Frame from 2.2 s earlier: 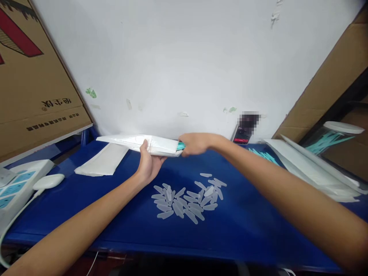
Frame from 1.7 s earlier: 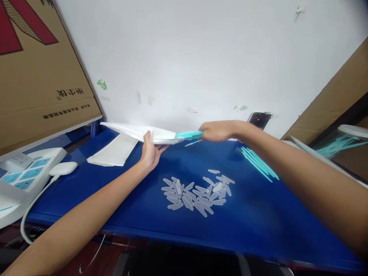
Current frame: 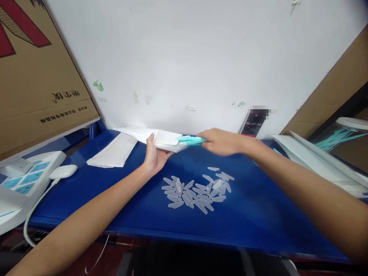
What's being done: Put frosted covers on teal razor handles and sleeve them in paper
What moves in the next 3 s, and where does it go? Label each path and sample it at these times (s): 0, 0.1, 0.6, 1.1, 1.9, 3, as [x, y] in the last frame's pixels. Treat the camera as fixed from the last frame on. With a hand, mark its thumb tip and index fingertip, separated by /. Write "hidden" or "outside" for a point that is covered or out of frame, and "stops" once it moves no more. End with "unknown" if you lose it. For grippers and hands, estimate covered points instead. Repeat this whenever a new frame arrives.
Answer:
white paper sleeve: [149, 137] [150, 136] [150, 137] [150, 137] [148, 135] [212, 106]
bundle of capped teal razors: [193, 140] [193, 139] [198, 141] [189, 142] [184, 135] hidden
left hand: [154, 133]/[167, 129] [153, 132]/[166, 128] [155, 133]/[166, 131] [149, 131]/[168, 128] [152, 130]/[170, 125] [172, 116]/[203, 151]
right hand: [204, 147]/[204, 149] [203, 146]/[202, 147] [206, 147]/[204, 148] [190, 148]/[195, 152] [180, 141]/[178, 130] [219, 73]/[221, 79]

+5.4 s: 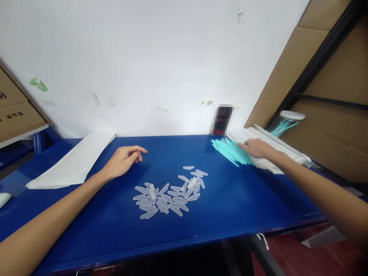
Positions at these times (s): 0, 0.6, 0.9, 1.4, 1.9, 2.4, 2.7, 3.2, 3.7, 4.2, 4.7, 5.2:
bunch of teal razor handles: hidden hidden hidden [216, 153] [188, 152] [170, 157] [169, 156] [168, 157] [168, 156] [170, 157] stops
left hand: [142, 154]/[147, 155] [140, 159]/[146, 161] [142, 159]/[147, 161] [143, 161]/[148, 160] [143, 160]/[149, 160] [148, 158]/[154, 157] [150, 161]/[159, 162] [153, 150]/[153, 156] [158, 160]/[151, 167] [162, 166]/[166, 159] [161, 166]/[165, 161] [160, 164]/[164, 156]

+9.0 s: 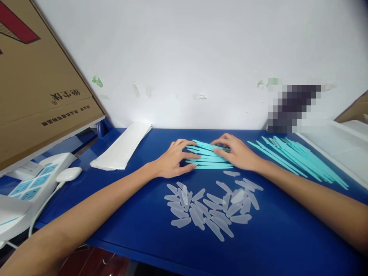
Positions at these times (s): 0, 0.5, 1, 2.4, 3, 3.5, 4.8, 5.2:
teal razor handle: hidden hidden [210, 144] [225, 131] [214, 140] [211, 143] [205, 135] [189, 137]
frosted plastic cover: [232, 173] [232, 173] [232, 173] [236, 174] [191, 141] [192, 141] [186, 135] [177, 138]
left hand: [197, 166]/[202, 157] [197, 160]/[200, 150] [197, 159]/[197, 145] [232, 174]/[226, 174] [190, 142]/[190, 143] [189, 143]/[191, 142] [185, 136]/[186, 134] [176, 138]/[178, 136]
right hand: [213, 149]/[210, 146] [215, 148]/[211, 147] [217, 145]/[213, 146] [226, 134]/[224, 140] [219, 143]/[213, 141] [219, 143]/[214, 143] [225, 136]/[222, 138] [221, 144]/[219, 146]

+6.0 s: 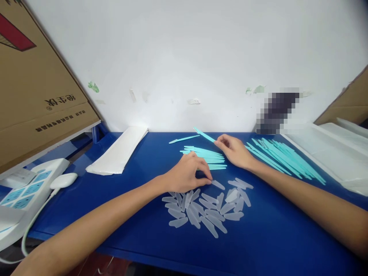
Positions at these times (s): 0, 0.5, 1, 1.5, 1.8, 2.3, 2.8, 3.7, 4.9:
teal razor handle: [209, 139] [212, 135] [203, 142] [206, 141] [203, 143] [201, 144] [201, 145] [191, 144] [189, 145]
teal razor handle: hidden hidden hidden hidden hidden hidden hidden [202, 150] [210, 137]
frosted plastic cover: [217, 185] [172, 135] [173, 141] [173, 135] [178, 140] [180, 141] [182, 143] [179, 145] [175, 147]
left hand: [214, 182]/[213, 183] [175, 138]/[171, 130] [174, 139]/[175, 142] [176, 137]/[177, 139] [182, 140]/[179, 139] [182, 139]/[182, 142] [183, 141]/[183, 143] [179, 142]/[178, 137] [230, 204]/[224, 206]
right hand: [216, 141]/[219, 146] [219, 140]/[221, 144] [214, 146]/[216, 149] [215, 146]/[217, 148] [218, 144]/[217, 145] [217, 145]/[217, 146] [216, 146]/[217, 147] [214, 149]/[213, 150] [218, 141]/[219, 146]

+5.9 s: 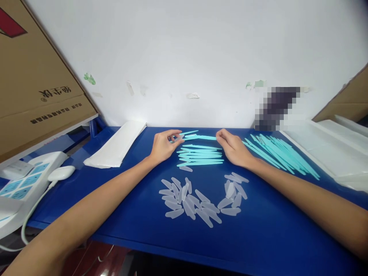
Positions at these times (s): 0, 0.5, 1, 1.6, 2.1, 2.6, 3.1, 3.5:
teal razor handle: [202, 137] [200, 140] [201, 145] [192, 140] stops
teal razor handle: hidden hidden hidden [198, 147] [201, 144] [207, 131] [202, 137] [201, 140]
frosted plastic cover: [180, 137] [184, 140] [188, 143] [178, 140] [177, 140] [177, 140] hidden hidden
frosted plastic cover: [186, 168] [186, 168] [186, 168] [186, 168] [187, 170] [185, 169] [170, 138] [177, 137]
left hand: [183, 140]/[182, 134] [187, 144]/[187, 140] [187, 146]/[190, 142] [179, 136]/[179, 128] [190, 172]/[190, 175] [190, 175]/[186, 175] [173, 132]/[173, 131] [178, 134]/[173, 135]
right hand: [217, 137]/[219, 142] [215, 139]/[217, 144] [212, 146]/[210, 148] [209, 147]/[210, 147] [212, 143]/[214, 147] [218, 137]/[220, 140] [215, 141]/[217, 144] [214, 143]/[217, 146]

